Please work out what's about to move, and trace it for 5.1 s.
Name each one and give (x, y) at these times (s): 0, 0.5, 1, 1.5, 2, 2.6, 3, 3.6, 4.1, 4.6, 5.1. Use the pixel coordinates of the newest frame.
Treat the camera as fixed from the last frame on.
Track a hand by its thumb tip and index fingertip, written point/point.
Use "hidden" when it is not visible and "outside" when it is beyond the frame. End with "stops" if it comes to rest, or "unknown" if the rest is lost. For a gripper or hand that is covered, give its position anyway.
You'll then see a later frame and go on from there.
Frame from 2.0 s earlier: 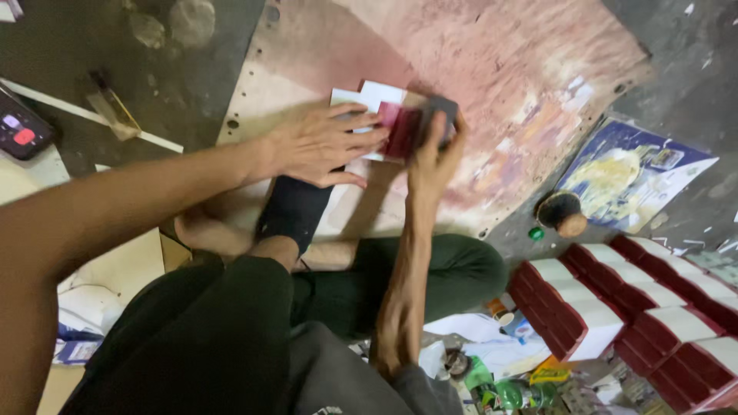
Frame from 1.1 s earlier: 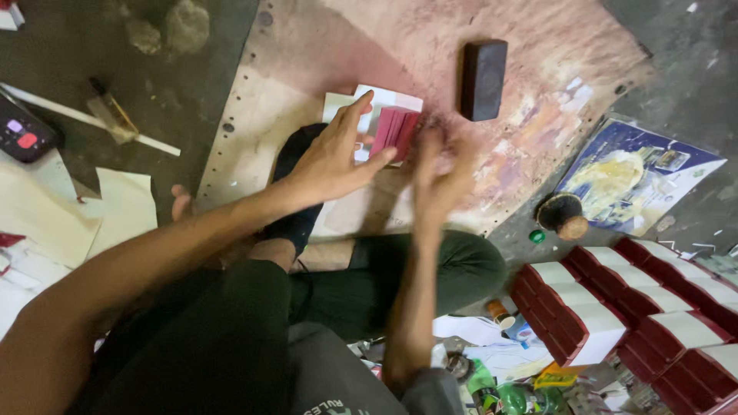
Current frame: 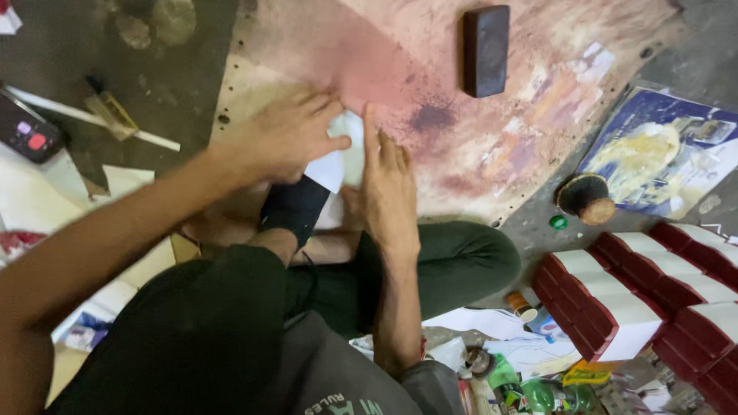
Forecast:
dark rectangular block: (487, 51) (487, 51) (487, 51) (487, 51) (487, 51) (487, 51) (487, 51) (487, 51) (487, 51) (487, 51) (500, 42)
red and white box blanks: (339, 148) (370, 155) (381, 117) (348, 113) (382, 120) (383, 117) (389, 116) (388, 119) (368, 112) (379, 119) (385, 117)
left hand: (295, 153)/(332, 136) (327, 173)/(356, 150) (361, 160)/(367, 128) (341, 125)/(349, 111) (382, 132)/(372, 117) (391, 127)/(380, 113) (395, 123)/(383, 91) (394, 124)/(386, 96) (362, 175)/(400, 134) (360, 194)/(396, 132) (366, 181)/(388, 132)
right hand: (355, 192)/(379, 121) (401, 163)/(400, 165) (397, 155)/(403, 137) (343, 146)/(361, 117) (402, 155)/(412, 112) (478, 98)/(523, 81) (630, 179)/(661, 159) (472, 104)/(459, 98) (390, 141)/(400, 141) (482, 102)/(503, 93) (469, 46)/(521, 37)

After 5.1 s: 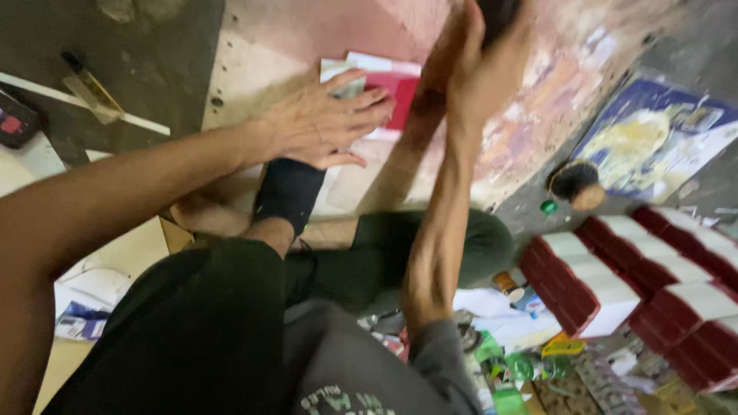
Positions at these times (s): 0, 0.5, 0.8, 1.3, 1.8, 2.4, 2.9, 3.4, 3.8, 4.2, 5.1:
dark rectangular block: (498, 16) (418, 87) (414, 82) (432, 96) (497, 46) stops
red and white box blanks: (376, 97) (369, 89) (366, 90) (370, 96) (380, 95) (416, 45) outside outside hidden hidden hidden
red and white box blanks: hidden hidden hidden hidden hidden hidden hidden outside (334, 115) (327, 118) (371, 86)
left hand: (357, 166)/(379, 114) (360, 165)/(372, 118) (354, 161)/(373, 106) (353, 146)/(359, 104) (381, 108)/(359, 45) (418, 57)/outside unknown
right hand: (466, 20)/(521, 11) (415, 87)/(457, 76) (402, 89)/(442, 73) (419, 93)/(461, 71) (429, 113)/(438, 97) (458, 46)/(479, 17) outside outside (374, 100)/(368, 98) (374, 160)/(365, 91) (392, 117)/(396, 112)

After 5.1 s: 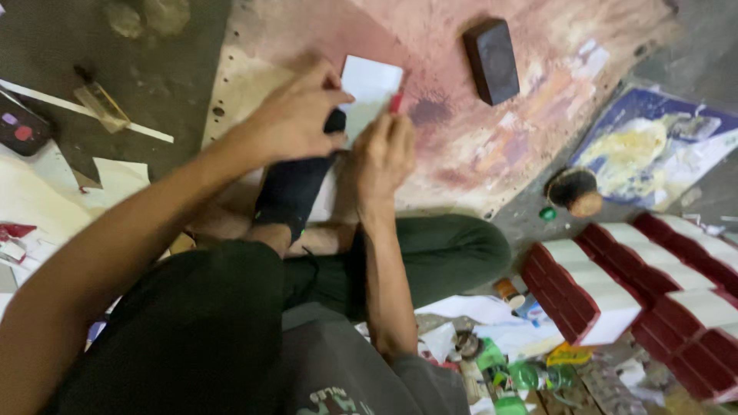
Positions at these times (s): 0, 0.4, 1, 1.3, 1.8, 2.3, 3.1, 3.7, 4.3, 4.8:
dark rectangular block: (492, 61) (492, 61) (492, 61) (492, 61) (492, 61) (492, 61) (492, 61) (492, 61) (492, 53) (442, 104)
red and white box blanks: (369, 98) (348, 98) (363, 105) (370, 107) (372, 103) stops
left hand: (349, 146)/(352, 109) (351, 113)/(349, 97) (347, 170)/(387, 136) (349, 171)/(390, 129) (361, 165)/(394, 126) (363, 176)/(404, 129) (358, 190)/(390, 131) (368, 157)/(408, 101) (372, 157)/(409, 101) (368, 157)/(378, 80)
right hand: (391, 128)/(394, 123) (351, 132)/(364, 114) (376, 132)/(392, 98) (388, 146)/(399, 106) (620, 236)/(694, 250) (471, 84)/(476, 68) (420, 101)/(423, 87) (375, 150)/(395, 129) (459, 53)/(517, 28) (432, 95)/(459, 79)

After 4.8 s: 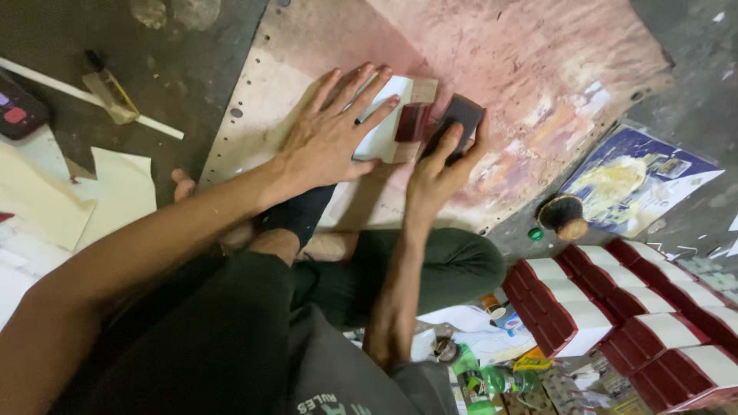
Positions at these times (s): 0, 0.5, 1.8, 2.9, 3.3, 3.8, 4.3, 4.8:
dark rectangular block: (454, 127) (420, 106) (507, 81) stops
red and white box blanks: (390, 119) (385, 116) (381, 118) (343, 144) (348, 146) (396, 121) (365, 115) (368, 115)
left hand: (376, 170)/(395, 97) (371, 168)/(384, 83) (401, 123)/(402, 75) (289, 156)/(329, 131) (306, 165)/(336, 146) (353, 143)/(380, 108) (365, 135)/(357, 113) (354, 129)/(350, 116)
right hand: (446, 117)/(471, 104) (419, 111)/(450, 92) (397, 132)/(409, 111) (352, 187)/(392, 132) (370, 179)/(403, 141) (408, 142)/(414, 140) (368, 141)/(374, 137) (354, 141)/(376, 112)

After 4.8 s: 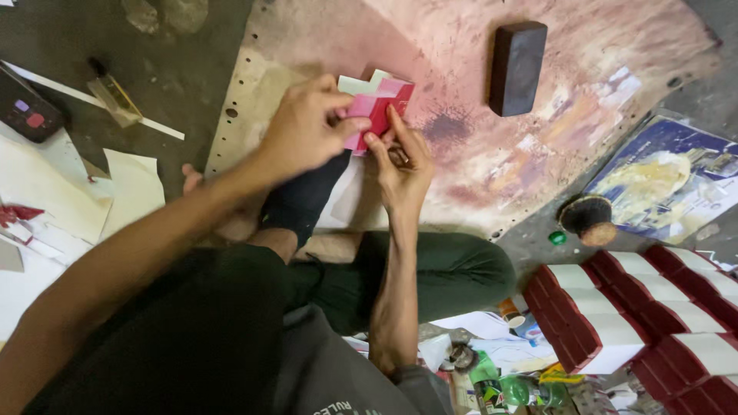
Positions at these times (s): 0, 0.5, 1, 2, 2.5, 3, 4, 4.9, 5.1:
red and white box blanks: (371, 111) (371, 107) (433, 123) (396, 142) (342, 144) (346, 148) (387, 122) (342, 147) (342, 148)
left hand: (356, 126)/(353, 113) (369, 126)/(365, 103) (417, 134)/(420, 111) (371, 139)/(375, 126) (289, 147)/(324, 131) (305, 166)/(341, 145) (382, 136)/(380, 96) (304, 156)/(340, 140) (303, 172)/(341, 149)
right hand: (358, 139)/(381, 108) (373, 149)/(396, 118) (420, 145)/(460, 130) (402, 164)/(431, 144) (346, 193)/(386, 129) (356, 183)/(403, 139) (404, 165)/(413, 164) (363, 186)/(383, 117) (352, 195)/(393, 124)

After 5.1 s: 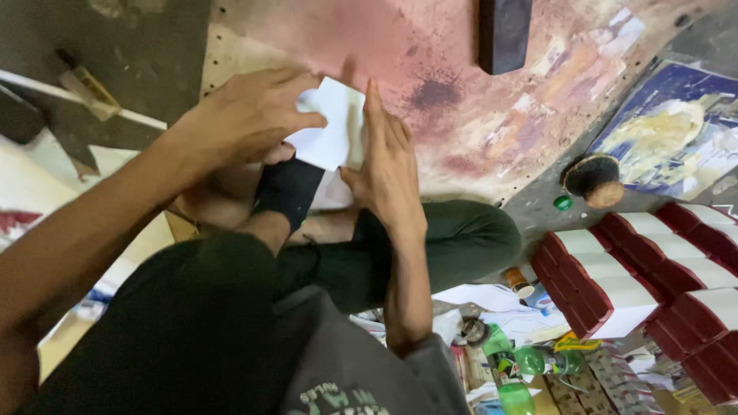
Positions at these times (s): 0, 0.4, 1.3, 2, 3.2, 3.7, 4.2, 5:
red and white box blanks: (330, 124) (389, 97) (352, 83) (380, 95) (391, 83) hidden hidden (381, 86)
left hand: (292, 153)/(329, 126) (335, 136)/(356, 99) (339, 101)/(330, 81) (378, 112)/(375, 76) (410, 89)/(391, 30) unknown
right hand: (346, 174)/(380, 92) (405, 122)/(409, 120) (340, 120)/(353, 105) (398, 132)/(408, 93) (566, 111)/(605, 63) unknown

